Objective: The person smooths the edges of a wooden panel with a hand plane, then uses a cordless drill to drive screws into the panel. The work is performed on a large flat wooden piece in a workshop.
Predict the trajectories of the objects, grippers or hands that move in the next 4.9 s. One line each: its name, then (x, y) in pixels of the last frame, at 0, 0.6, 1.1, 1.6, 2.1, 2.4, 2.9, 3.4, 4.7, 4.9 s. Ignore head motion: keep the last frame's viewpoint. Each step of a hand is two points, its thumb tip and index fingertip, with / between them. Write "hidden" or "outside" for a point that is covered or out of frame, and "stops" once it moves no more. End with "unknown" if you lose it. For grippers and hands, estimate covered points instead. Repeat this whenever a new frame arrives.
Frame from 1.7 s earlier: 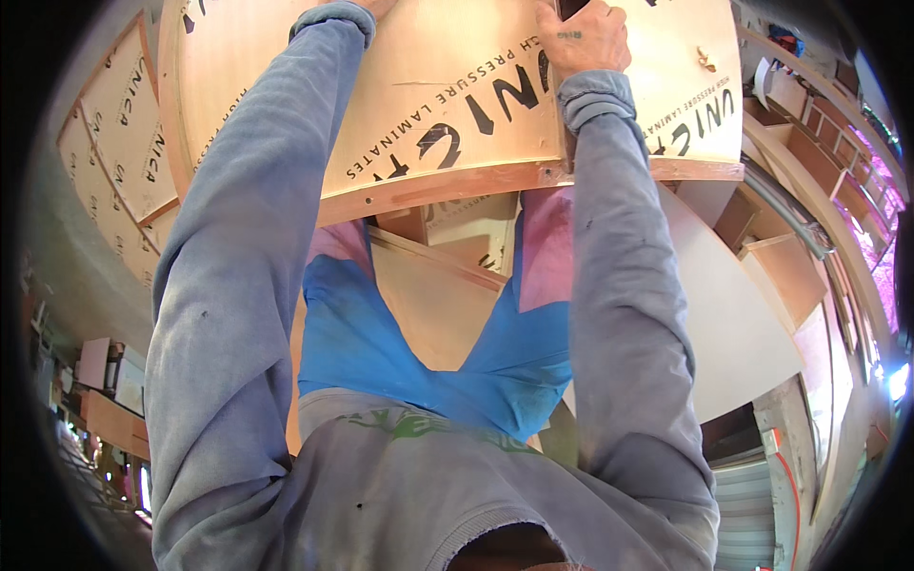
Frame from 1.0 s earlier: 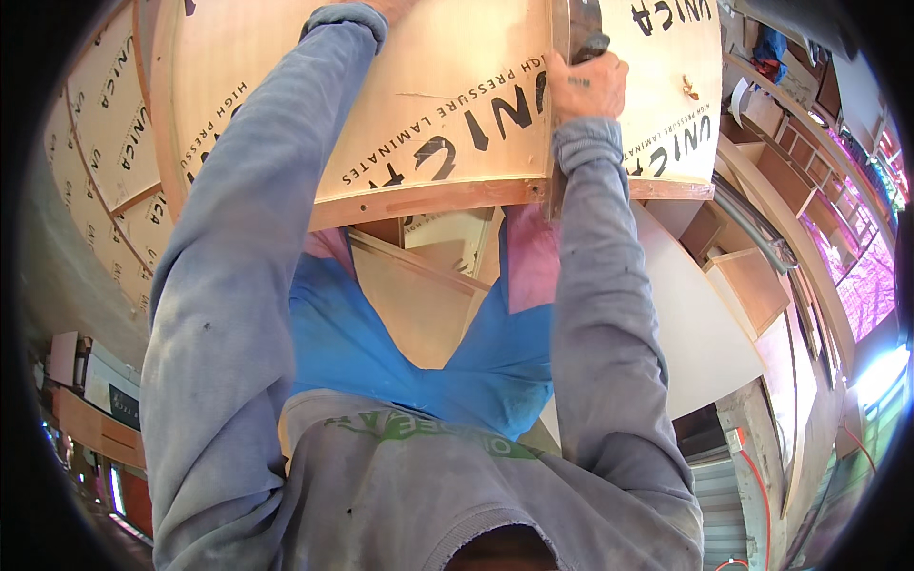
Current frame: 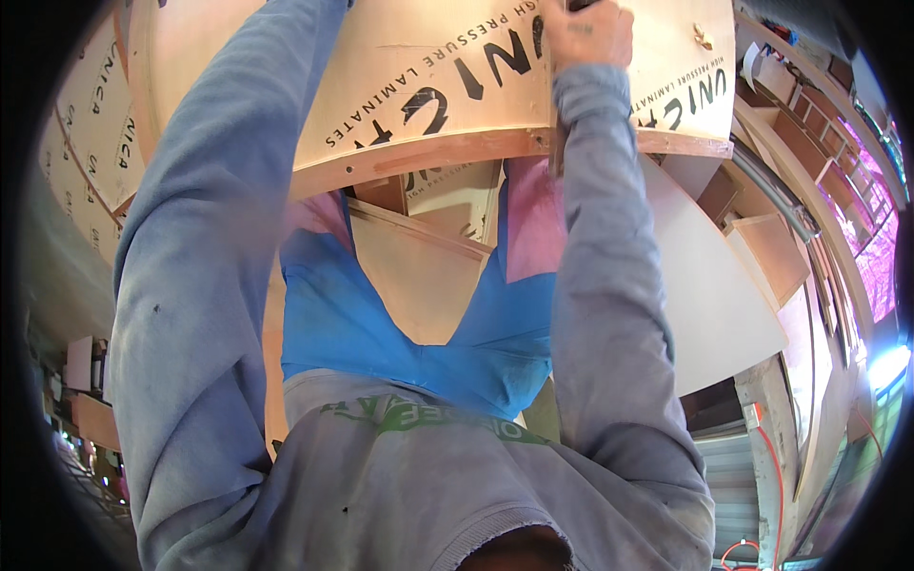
long metal hand plane: (576, 6) (560, 115) (570, 135) (583, 27) (600, 31) (519, 194) (568, 248) (586, 221) (590, 237) (598, 230)
left hand: outside outside outside outside outside outside (523, 111)/(545, 88) (508, 48)/(515, 35) (539, 234)/(565, 203) (500, 247)/(517, 226)
right hand: (550, 2)/(593, 8) outside (561, 11)/(608, 21) (551, 29)/(598, 42) (562, 44)/(605, 59) (486, 208)/(530, 198) (602, 243)/(587, 228) (621, 224)/(609, 206) (638, 234)/(622, 206) (645, 233)/(633, 205)

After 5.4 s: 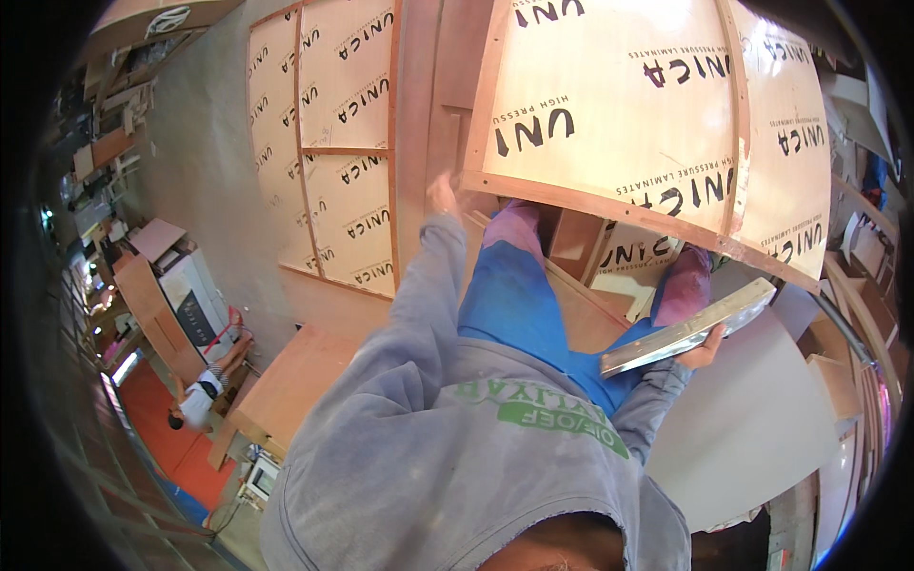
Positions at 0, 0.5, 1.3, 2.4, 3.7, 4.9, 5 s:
long metal hand plane: (693, 330) (654, 290) (626, 265) (577, 305) (340, 359) (310, 326) (302, 276)
left hand: (457, 173)/(467, 176) (490, 168)/(489, 154) (533, 159)/(527, 139) (553, 104)/(589, 124) (270, 350)/(287, 338) (281, 299)/(304, 301) (278, 240)/(302, 245)
right hand: (721, 329)/(714, 310) (677, 287)/(663, 262) (665, 247)/(621, 231) (626, 309)/(590, 299) (549, 175)/(554, 159) (550, 160)/(560, 162) (556, 160)/(569, 162)

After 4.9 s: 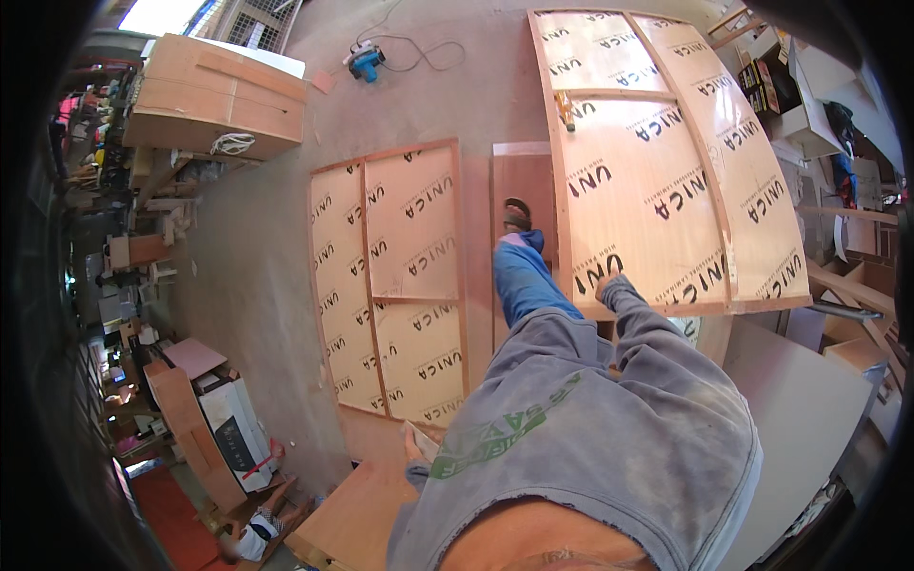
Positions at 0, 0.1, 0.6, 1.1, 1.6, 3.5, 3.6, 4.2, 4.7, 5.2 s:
long metal hand plane: (427, 445) (420, 404) (386, 266) (364, 280) (387, 258) (348, 20) (366, 12) outside outside outside
left hand: (398, 425)/(419, 425) (397, 375)/(416, 379) (382, 219)/(393, 236) (368, 243)/(363, 251) (402, 226)/(402, 241) (373, 13)/(363, 21) (391, 8)/(383, 17) outside outside outside
right hand: (599, 289)/(604, 288) (603, 288)/(610, 287) (602, 286)/(612, 289) (598, 278)/(604, 277) (602, 293)/(619, 284) (530, 99)/(534, 106) (545, 97)/(546, 105) (662, 124)/(678, 127) (647, 122)/(664, 128) (580, 48)/(591, 52)

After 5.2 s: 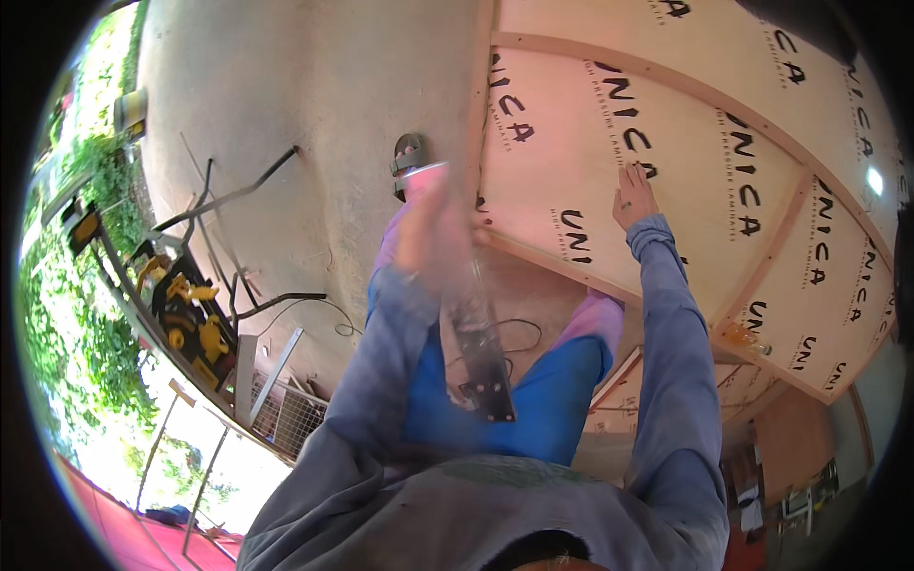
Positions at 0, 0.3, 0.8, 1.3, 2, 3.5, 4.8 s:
long metal hand plane: (464, 300) (436, 239) (418, 230) (388, 218) (411, 223) (565, 288) (522, 171)
left hand: (428, 188)/(458, 202) (467, 164)/(471, 182) (437, 156)/(443, 171) (372, 141)/(396, 164) (405, 147)/(418, 171) (493, 249)/(497, 255) (504, 235)/(494, 226)
right hand: (616, 200)/(619, 172) (525, 93)/(517, 60) (524, 58)/(510, 36) (483, 208)/(471, 191) (485, 259)/(473, 238) (546, 290)/(580, 259) (518, 188)/(528, 160)

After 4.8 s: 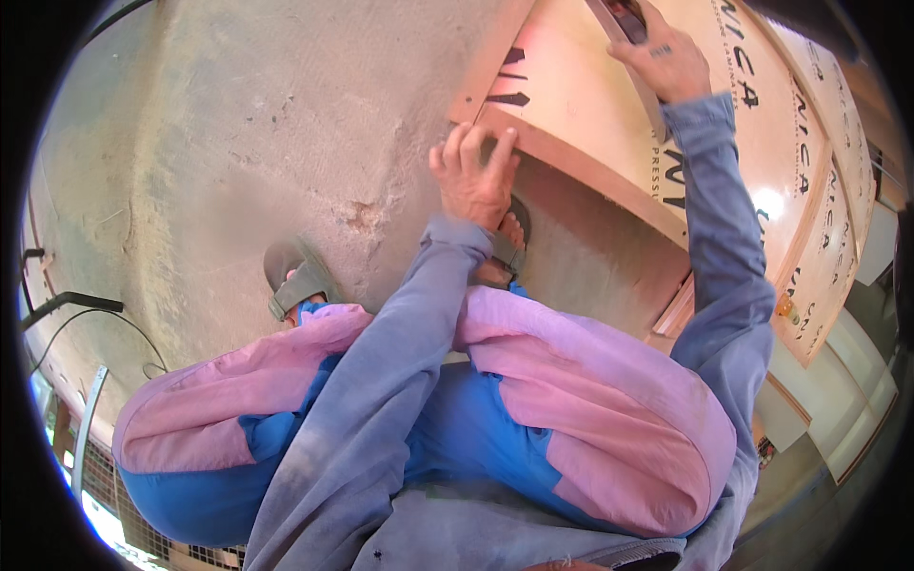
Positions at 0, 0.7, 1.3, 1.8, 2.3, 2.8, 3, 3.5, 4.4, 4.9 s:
long metal hand plane: (628, 26) (601, 19) (484, 73) (431, 91) (499, 117) (461, 93) (472, 120) (471, 134) (471, 136) (473, 126)
left hand: (512, 163)/(513, 132) (485, 124)/(460, 100) (476, 40)/(446, 59) (450, 92)/(428, 71) (484, 118)/(525, 118) (427, 43)/(473, 26) (437, 65)/(481, 60) (436, 85)/(476, 76) (448, 83)/(476, 71) (449, 76)/(475, 60)
right hand: (615, 49)/(637, 17) (583, 35)/(591, 6) (483, 112)/(511, 72) (453, 175)/(453, 120) (520, 206)/(549, 139) (465, 184)/(493, 115) (474, 216)/(502, 152) (475, 228)/(499, 167) (472, 225)/(498, 164) (473, 220)/(499, 160)

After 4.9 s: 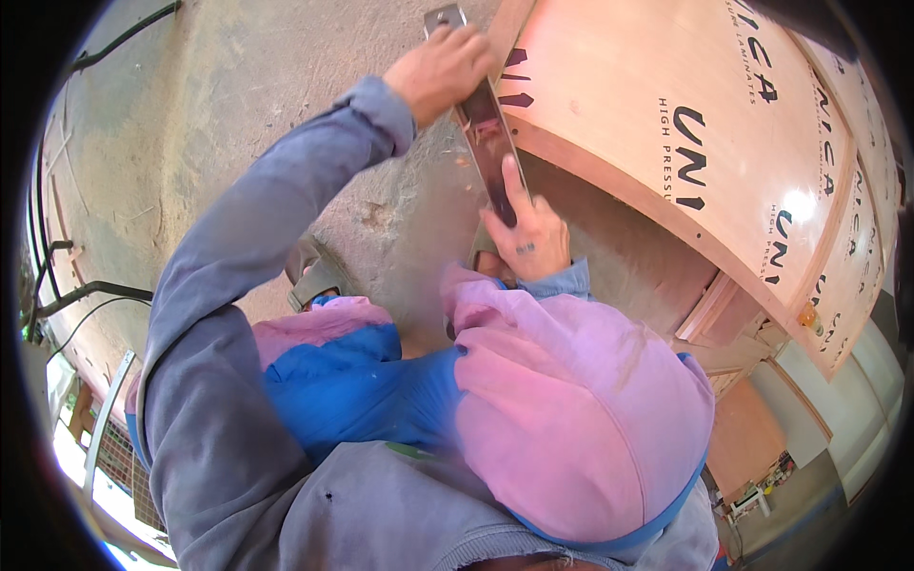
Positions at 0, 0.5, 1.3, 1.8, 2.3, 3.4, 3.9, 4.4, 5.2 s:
long metal hand plane: (483, 123) (468, 145) (471, 96) (490, 103) (487, 133) (461, 100) (469, 95) (463, 106) (470, 96)
left hand: (459, 75)/(483, 58) (441, 110)/(473, 89) (445, 45)/(465, 28) (469, 46)/(488, 31) (464, 83)/(487, 65) (422, 55)/(443, 36) (437, 49)/(460, 29) (431, 53)/(454, 33) (446, 49)/(450, 29)
right hand: (485, 216)/(508, 156) (486, 246)/(503, 188) (473, 183)/(497, 123) (494, 194)/(517, 137) (494, 232)/(516, 176) (476, 189)/(492, 132) (478, 186)/(499, 128) (480, 195)/(495, 140) (483, 187)/(502, 131)

